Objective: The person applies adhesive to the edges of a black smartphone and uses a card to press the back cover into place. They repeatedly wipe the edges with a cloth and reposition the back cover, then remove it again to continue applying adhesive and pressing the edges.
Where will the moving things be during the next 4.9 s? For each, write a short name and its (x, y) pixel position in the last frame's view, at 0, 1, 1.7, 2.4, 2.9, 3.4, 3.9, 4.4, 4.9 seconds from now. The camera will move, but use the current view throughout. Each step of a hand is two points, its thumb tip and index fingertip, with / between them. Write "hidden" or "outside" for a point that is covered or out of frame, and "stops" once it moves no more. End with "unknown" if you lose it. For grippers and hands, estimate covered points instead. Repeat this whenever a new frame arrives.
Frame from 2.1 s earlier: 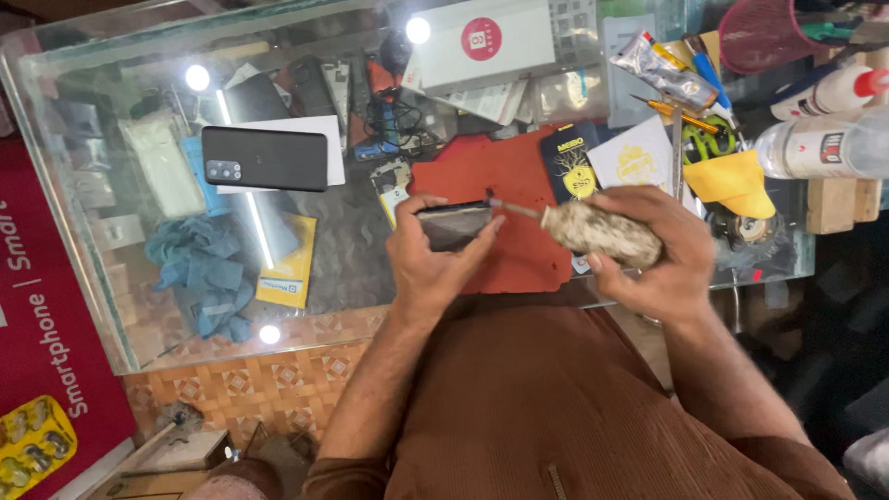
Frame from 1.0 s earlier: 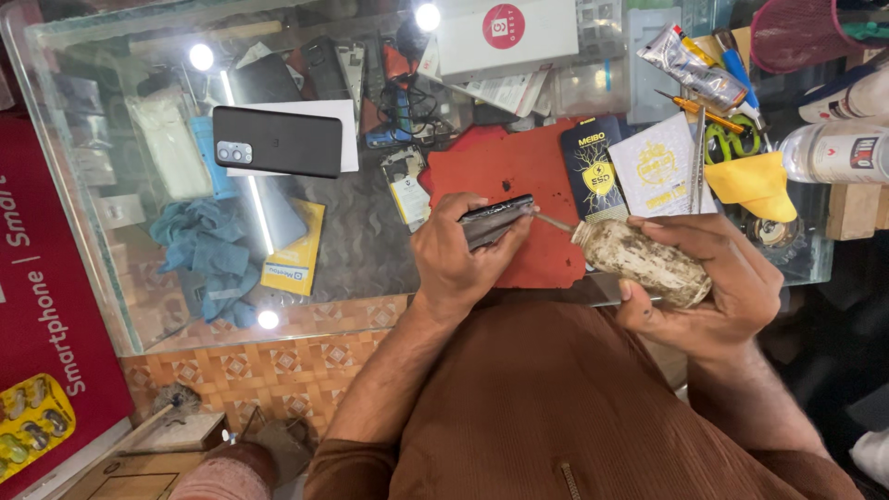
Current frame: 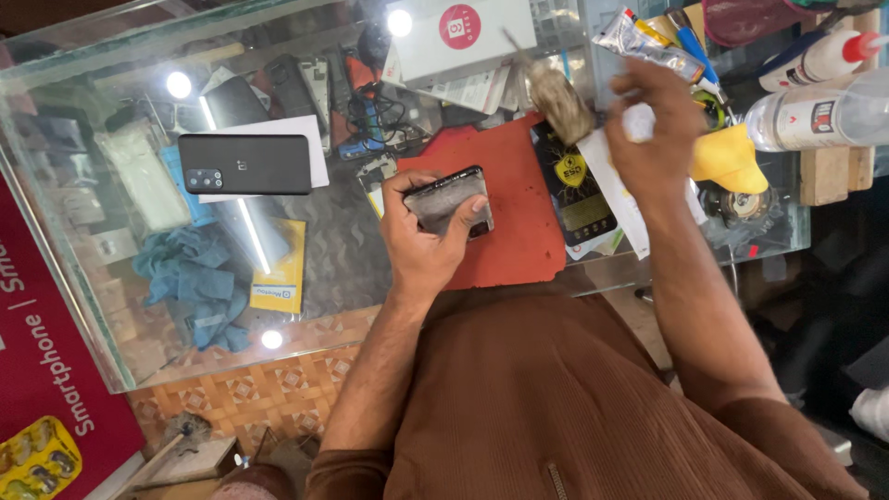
black smartphone with scuffed back: (451, 203) (447, 210) (459, 210) (456, 204) (449, 195) (452, 200) (443, 191) (432, 188) (400, 174)
grimy squeeze bottle with needle nozzle: (558, 103) (577, 59) stops
worn grey-white phone back film: (450, 208) (440, 225) (451, 227) (447, 221) (445, 208) (452, 232) (434, 234) stops
left hand: (479, 205)/(430, 180) (455, 199)/(423, 180) (477, 212)/(446, 190) (474, 202)/(444, 179) (458, 198)/(429, 170) (380, 206)/(443, 147) (398, 185)/(447, 141) (364, 172)/(415, 125) (324, 165)/(365, 109)
right hand: (612, 101)/(625, 59) (555, 81)/(599, 31) (494, 189)/(503, 176) (481, 190)/(503, 176) (468, 212)/(486, 199) (458, 213)/(478, 188) (462, 206)/(451, 197) (470, 229)/(462, 220) (485, 250)/(476, 242)

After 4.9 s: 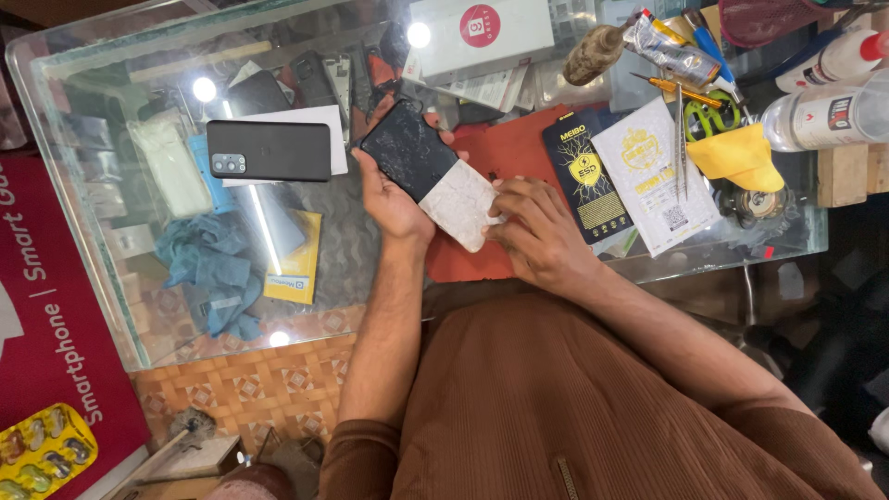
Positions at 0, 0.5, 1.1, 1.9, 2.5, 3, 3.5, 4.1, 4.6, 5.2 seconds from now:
black smartphone with scuffed back: (420, 161) (386, 158) (375, 161) (372, 225) (452, 226) (497, 215) (511, 211) stops
worn grey-white phone back film: (461, 204) (472, 223) (500, 245) (468, 47) (456, 55) stops
left hand: (347, 150)/(388, 98) (308, 151)/(341, 97) (289, 155)/(316, 100) (290, 220)/(320, 165) (382, 203)/(447, 148) (452, 236)/(498, 165) (471, 232)/(505, 167) (472, 236)/(510, 172) (479, 235)/(517, 175) (482, 228)/(518, 167)
right hand: (501, 239)/(492, 230) (530, 257)/(516, 254) (563, 286)/(558, 285) (482, 85)/(507, 6) (459, 131)/(438, 76) (555, 212)/(565, 204) (547, 216)/(540, 208) (542, 214)/(544, 208) (544, 216)/(547, 204) (530, 227)/(549, 200)

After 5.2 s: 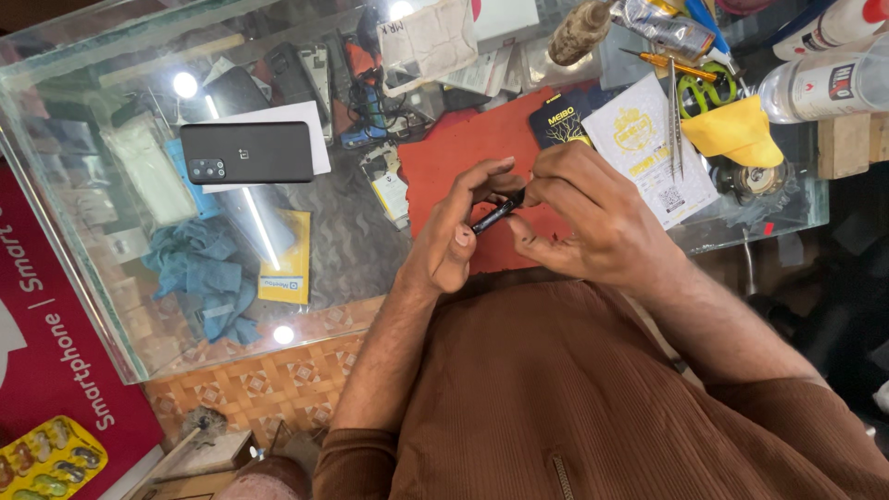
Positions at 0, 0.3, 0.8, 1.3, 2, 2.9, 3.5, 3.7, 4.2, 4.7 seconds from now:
black smartphone with scuffed back: (497, 212) (498, 214) (500, 217) (499, 217) (499, 219) (463, 197) (460, 200) (455, 195) (473, 200) (476, 202)
left hand: (464, 231)/(501, 160) (467, 231)/(504, 159) (468, 234)/(506, 165) (465, 232)/(503, 164) (464, 232)/(504, 164) (506, 208)/(463, 198) (496, 211)/(474, 198) (491, 207)/(474, 182) (496, 206)/(480, 180) (491, 203)/(476, 188)
right hand: (517, 224)/(534, 195) (516, 226)/(532, 198) (517, 231)/(535, 203) (516, 233)/(536, 205) (514, 234)/(535, 207) (485, 216)/(504, 193) (486, 222)/(504, 200) stops

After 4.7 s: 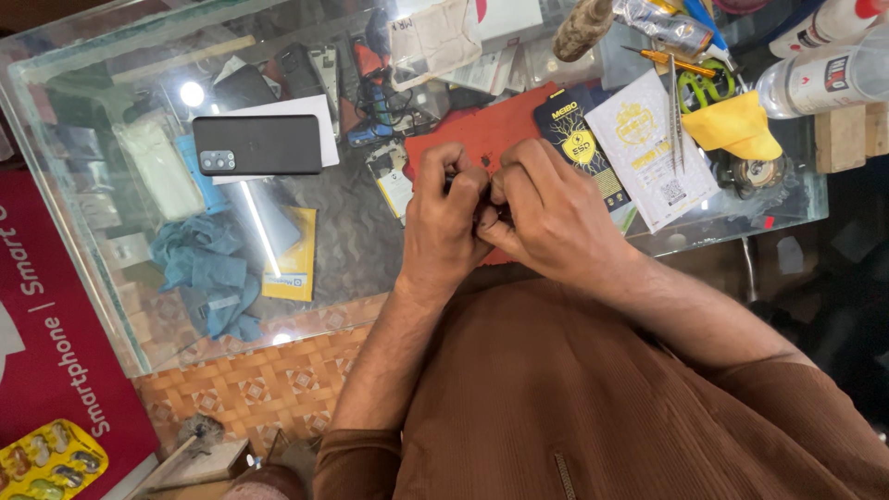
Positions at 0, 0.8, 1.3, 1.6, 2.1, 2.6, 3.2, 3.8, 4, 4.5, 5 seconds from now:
black smartphone with scuffed back: (479, 194) (480, 191) (475, 185) (476, 180) (474, 175) (476, 176) (458, 177) (453, 174) (452, 170) (453, 173) (460, 173)
grimy squeeze bottle with needle nozzle: (583, 28) (580, 29) (611, 132) (610, 138) (649, 185) (656, 190) (665, 39) (576, 10) stops
black card with yellow ESD logo: (581, 149) (581, 149) (581, 149) (581, 149) (581, 149) (581, 149) (581, 149) (581, 149) (585, 133) (615, 82) (615, 52)
left hand: (494, 197)/(479, 180) (509, 187)/(473, 171) (505, 177)/(465, 157) (505, 174)/(473, 156) (501, 169)/(474, 149) (499, 173)/(475, 149) (481, 164)/(443, 153) (480, 163)/(437, 149) (479, 158)/(436, 143) (481, 161)/(438, 149) (486, 162)/(445, 150)
right hand: (485, 213)/(505, 192) (563, 53)/(601, 4) (596, 154)/(627, 104) (593, 157)/(621, 109) (613, 204)/(641, 152) (604, 212)/(635, 159) (623, 67)/(659, 14) (556, 46)/outside (547, 165)/(604, 92) (581, 91)/(607, 69) (556, 122)/(563, 123)

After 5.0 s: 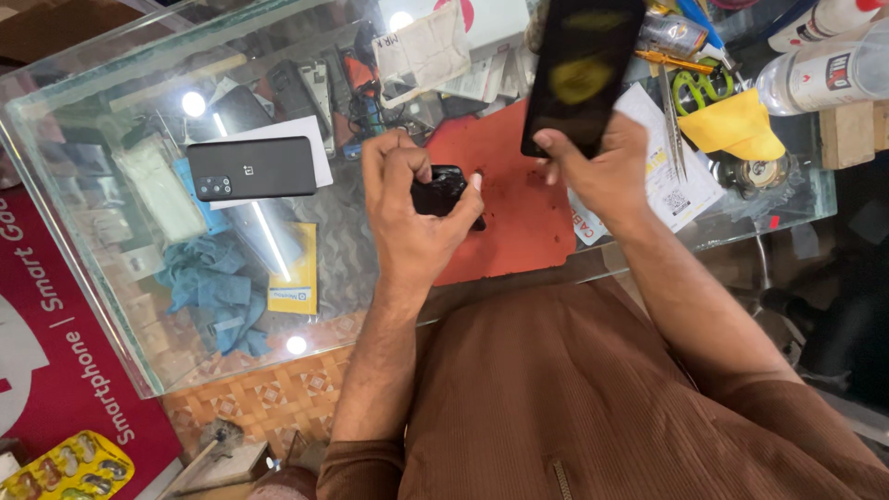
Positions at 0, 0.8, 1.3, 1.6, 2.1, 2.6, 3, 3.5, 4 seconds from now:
black card with yellow ESD logo: (583, 72) (510, 167) (474, 125) (465, 185) (503, 130) (475, 91) (495, 106) (494, 99) (503, 133)
left hand: (470, 180)/(426, 172) (475, 188)/(441, 169) (479, 183)/(446, 172) (475, 183)/(444, 167) (471, 182)/(432, 160) (461, 178)/(421, 158) (460, 172)/(420, 157) (458, 177)/(421, 161) (455, 176)/(417, 164)
right hand: (542, 132)/(549, 133) (482, 169)/(493, 148) (487, 174)/(487, 142) (496, 179)/(489, 159) (474, 169)/(480, 127) (465, 166)/(473, 152) (468, 166)/(470, 137) (465, 170)/(465, 140) (458, 174)/(454, 141)

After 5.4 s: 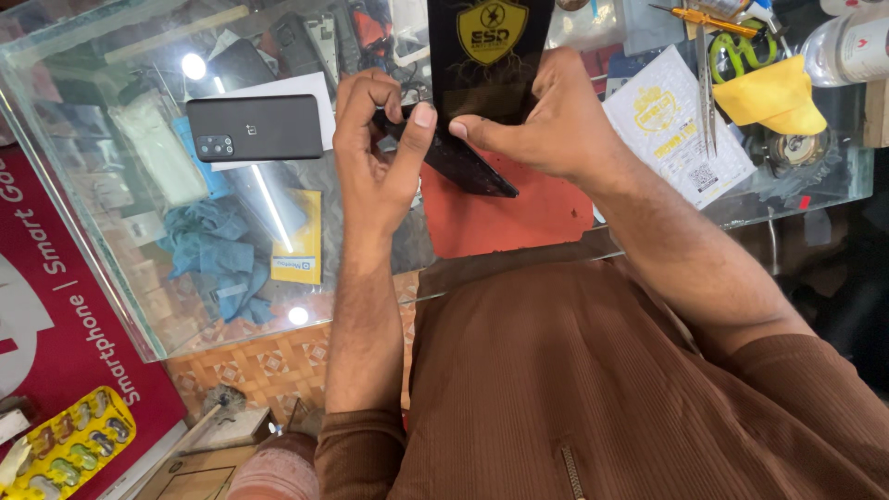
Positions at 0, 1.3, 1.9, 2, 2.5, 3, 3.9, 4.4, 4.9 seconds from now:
black card with yellow ESD logo: (490, 32) (528, 106) (521, 107) (521, 118) (522, 67) (516, 112) (512, 100) (534, 71) (525, 77)
left hand: (429, 110)/(401, 117) (427, 110)/(399, 114) (428, 110)/(396, 113) (427, 109)/(397, 113) (424, 110)/(397, 117) (425, 110)/(392, 115) (433, 115)/(391, 105) stops
right hand: (461, 128)/(461, 103) (468, 138)/(456, 126) (463, 137)/(458, 124) (471, 136)/(454, 126) (472, 137)/(478, 105) (475, 145)/(475, 124) (470, 146)/(469, 113) (487, 143)/(495, 130) (485, 151)/(488, 128)

